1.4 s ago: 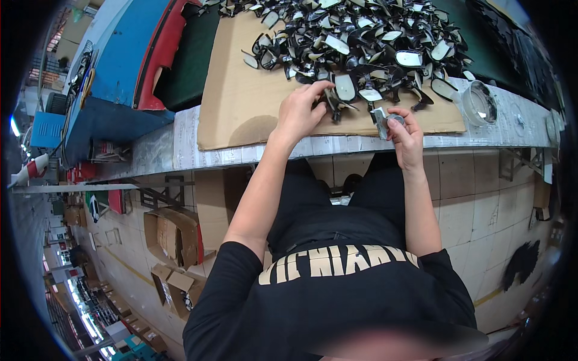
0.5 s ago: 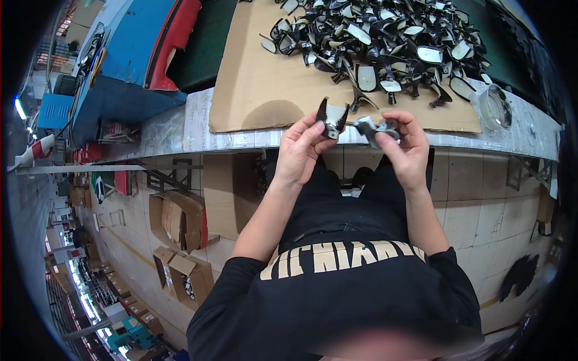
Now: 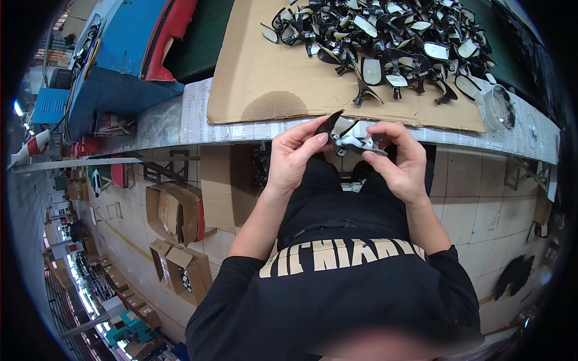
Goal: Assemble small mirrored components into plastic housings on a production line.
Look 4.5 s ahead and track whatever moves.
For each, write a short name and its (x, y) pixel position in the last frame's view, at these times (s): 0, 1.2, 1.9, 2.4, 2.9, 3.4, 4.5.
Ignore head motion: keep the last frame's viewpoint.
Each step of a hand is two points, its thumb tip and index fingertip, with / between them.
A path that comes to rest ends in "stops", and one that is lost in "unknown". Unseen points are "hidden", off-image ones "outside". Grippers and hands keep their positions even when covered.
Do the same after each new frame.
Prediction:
metal clip tool with white pad: (359, 142) (374, 129) (411, 105) (416, 103) (415, 101) (411, 102) (359, 139)
black plastic piece with white face: (332, 132) (336, 142) (261, 151) hidden hidden hidden hidden
black plastic piece with white face: (366, 92) (366, 92) (366, 92) (366, 92) (321, 89) (323, 101) (336, 130)
left hand: (322, 137)/(325, 116) (316, 149)/(322, 131) (247, 156)/(249, 143) (348, 99)/(351, 80) (309, 89)/(319, 88) (306, 105)/(325, 100) (318, 135)/(327, 121)
right hand: (365, 156)/(370, 131) (375, 138)/(383, 121) (418, 104)/(415, 90) (423, 102)/(418, 90) (422, 101)/(418, 88) (419, 102)/(416, 88) (359, 153)/(367, 131)

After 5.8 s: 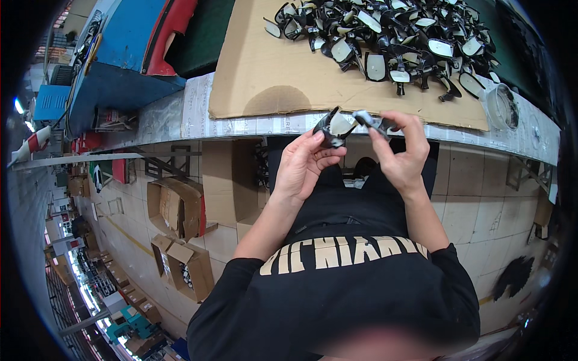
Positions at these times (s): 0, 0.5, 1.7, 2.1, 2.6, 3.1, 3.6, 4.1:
metal clip tool with white pad: (375, 124) (360, 134) (467, 99) (510, 100) (508, 103) (512, 110) (508, 104) (527, 120)
left hand: (316, 134)/(329, 130) (314, 134)/(328, 132) (237, 150)/(238, 149) (279, 79)/(287, 85) (293, 74)/(292, 86) (298, 78)/(295, 87) unknown
right hand: (376, 132)/(385, 115) (363, 141)/(371, 123) (469, 106)/(475, 92) (511, 106)/(516, 102) (506, 109)/(511, 104) (510, 114)/(515, 109) (508, 110)/(513, 104) (525, 124)/(529, 117)

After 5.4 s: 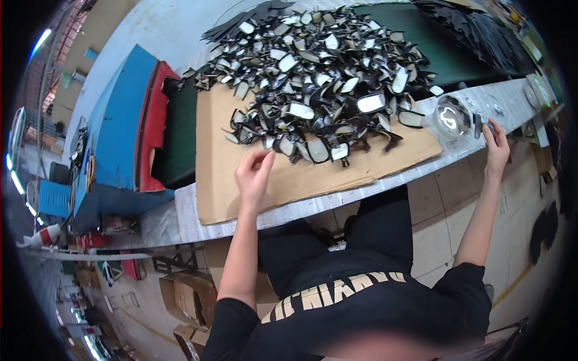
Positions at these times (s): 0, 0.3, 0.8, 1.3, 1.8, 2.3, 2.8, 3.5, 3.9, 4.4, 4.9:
metal clip tool with white pad: (480, 125) (467, 138) (410, 157) (325, 199) (322, 191) (324, 192) (305, 214) (310, 233) (308, 218) (307, 225) (326, 198)
black plastic piece with white face: hidden hidden hidden hidden (278, 171) (269, 174) (284, 216) (288, 219) (292, 223) (293, 218) (293, 218)
black plastic piece with white face: hidden hidden (284, 135) (268, 149) (257, 152) stops
left hand: (272, 155)/(270, 153) (305, 122)/(291, 107) (293, 145)/(283, 132) (285, 160)/(267, 144) (285, 195)/(277, 177) (271, 185)/(270, 177) (276, 223)/(281, 211) (279, 224)/(282, 211) (286, 230)/(287, 216) (284, 227)/(287, 214) (277, 224)/(285, 213)
right hand: (486, 128)/(490, 119) (474, 141)/(477, 127) (418, 157)/(419, 142) (335, 194)/(325, 182) (330, 187)/(320, 178) (333, 189)/(323, 179) (313, 221)/(311, 203) (322, 238)/(317, 220) (316, 224)/(313, 207) (317, 229)/(316, 212) (332, 203)/(334, 187)

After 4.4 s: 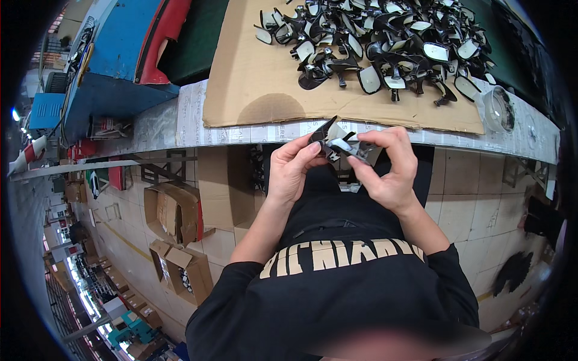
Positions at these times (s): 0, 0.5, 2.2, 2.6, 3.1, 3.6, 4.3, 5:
metal clip tool with white pad: (348, 149) (376, 126) (392, 129) (387, 130) (375, 132) (350, 127) (348, 156) (355, 142)
black plastic piece with white face: (312, 79) (312, 79) (312, 79) (312, 79) (313, 80) (310, 117) (319, 138) (325, 145)
left hand: (312, 146)/(318, 132) (304, 141)/(315, 132) (319, 130)/(336, 134) (314, 80)/(300, 66) (319, 84)/(308, 76) (316, 126)/(305, 105) (327, 150)/(316, 117) (328, 162)/(320, 124)
right hand: (357, 158)/(366, 137) (380, 135)/(390, 116) (393, 140)/(406, 113) (388, 141)/(397, 119) (377, 141)/(385, 122) (353, 138)/(360, 117) (355, 166)/(359, 142) (359, 151)/(366, 130)

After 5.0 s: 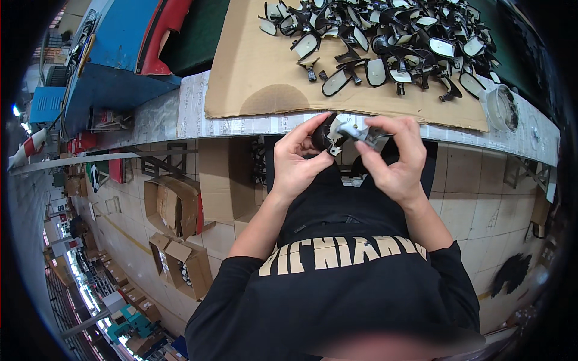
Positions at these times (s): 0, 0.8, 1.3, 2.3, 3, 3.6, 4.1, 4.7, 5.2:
metal clip tool with white pad: (361, 134) (384, 117) (380, 122) (349, 133) (370, 116) (365, 128) (384, 115) (379, 119) (387, 118)
black plastic piece with white face: (331, 135) (277, 141) hidden hidden hidden hidden hidden hidden hidden
black plastic piece with white face: (309, 69) (309, 69) (309, 69) (329, 124) (333, 138) (331, 137) (328, 135) (294, 144) hidden
left hand: (332, 155)/(325, 116) (275, 162)/(270, 130) (294, 83)/(286, 67) (312, 129)/(316, 108) (318, 142)/(324, 122) (316, 140)/(321, 121) (309, 136)/(315, 120) (279, 143)/(286, 129) (311, 108)/(321, 91)
right hand: (365, 143)/(372, 122) (387, 125)/(396, 106) (383, 130)/(391, 111) (358, 145)/(362, 122) (372, 130)/(379, 107) (369, 139)/(376, 117) (384, 126)/(394, 106) (381, 128)/(390, 107) (389, 126)/(398, 108)

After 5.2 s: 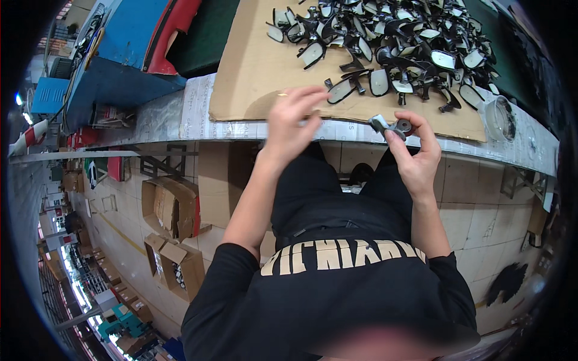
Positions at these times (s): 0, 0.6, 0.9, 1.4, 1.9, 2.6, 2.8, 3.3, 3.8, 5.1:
metal clip tool with white pad: (388, 126) (376, 130) (370, 132) (355, 131) (345, 140) (357, 131) (367, 126) (373, 123) (379, 122) (365, 131)
black plastic piece with white face: (340, 90) (294, 88) (292, 96) (322, 127) (325, 134) (331, 142) (334, 140) (327, 139) (271, 147) hidden
black plastic piece with white face: (312, 54) (312, 54) (312, 54) (312, 54) (312, 54) (312, 54) (312, 54) (312, 54) (312, 54) (303, 107)
left hand: (314, 115)/(325, 99) (295, 94)/(290, 79) (291, 94)/(283, 86) (307, 121)/(315, 109) (311, 141)/(319, 122) (316, 148)/(325, 128) (315, 147)/(323, 128) (310, 142)/(319, 125) (255, 149)/(262, 136) (299, 121)/(298, 106)

